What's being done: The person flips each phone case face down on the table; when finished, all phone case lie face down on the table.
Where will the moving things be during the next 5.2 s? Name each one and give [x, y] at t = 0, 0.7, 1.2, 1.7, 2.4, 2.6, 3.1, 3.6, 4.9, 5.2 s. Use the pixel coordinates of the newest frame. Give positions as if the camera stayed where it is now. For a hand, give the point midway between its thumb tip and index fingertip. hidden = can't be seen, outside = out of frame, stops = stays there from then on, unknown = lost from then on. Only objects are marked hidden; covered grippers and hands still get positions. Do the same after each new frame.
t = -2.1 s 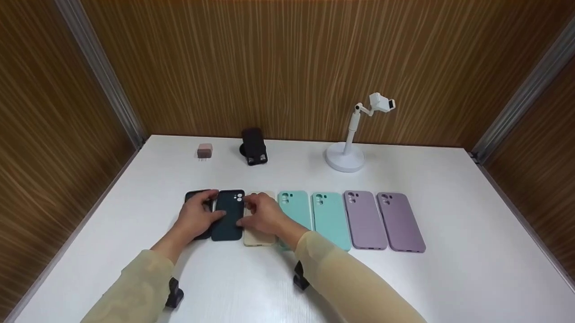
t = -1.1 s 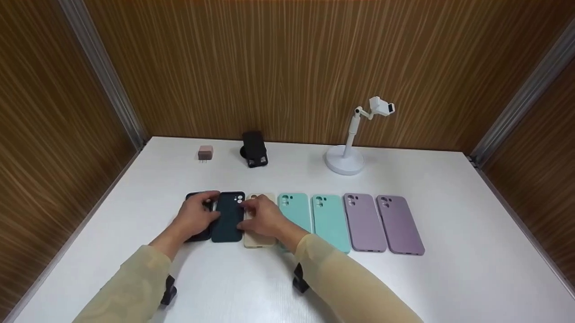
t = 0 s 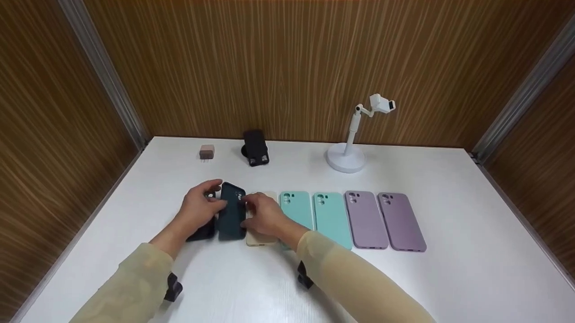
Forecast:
dark blue phone case: [232, 212] [236, 210] [244, 210] [248, 211] [246, 207] [243, 206] [235, 207] [231, 210] [230, 215] [230, 215]
left hand: [229, 189] [233, 191] [246, 196] [253, 201] [248, 197] [245, 196] [231, 190] [228, 191] [228, 198] [228, 198]
right hand: [247, 210] [248, 200] [253, 192] [257, 194] [257, 190] [256, 188] [253, 192] [250, 197] [250, 204] [250, 205]

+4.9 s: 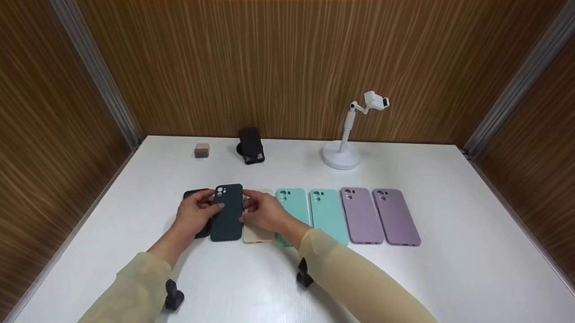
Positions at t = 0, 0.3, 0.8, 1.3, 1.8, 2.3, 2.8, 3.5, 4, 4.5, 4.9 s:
left hand: [224, 196] [224, 196] [224, 196] [223, 193] [197, 192] [189, 198] [190, 202] [188, 202] [190, 192] [193, 188] [199, 187]
right hand: [246, 202] [246, 202] [247, 202] [247, 201] [234, 195] [212, 199] [211, 207] [209, 213] [209, 212] [208, 195] [211, 188]

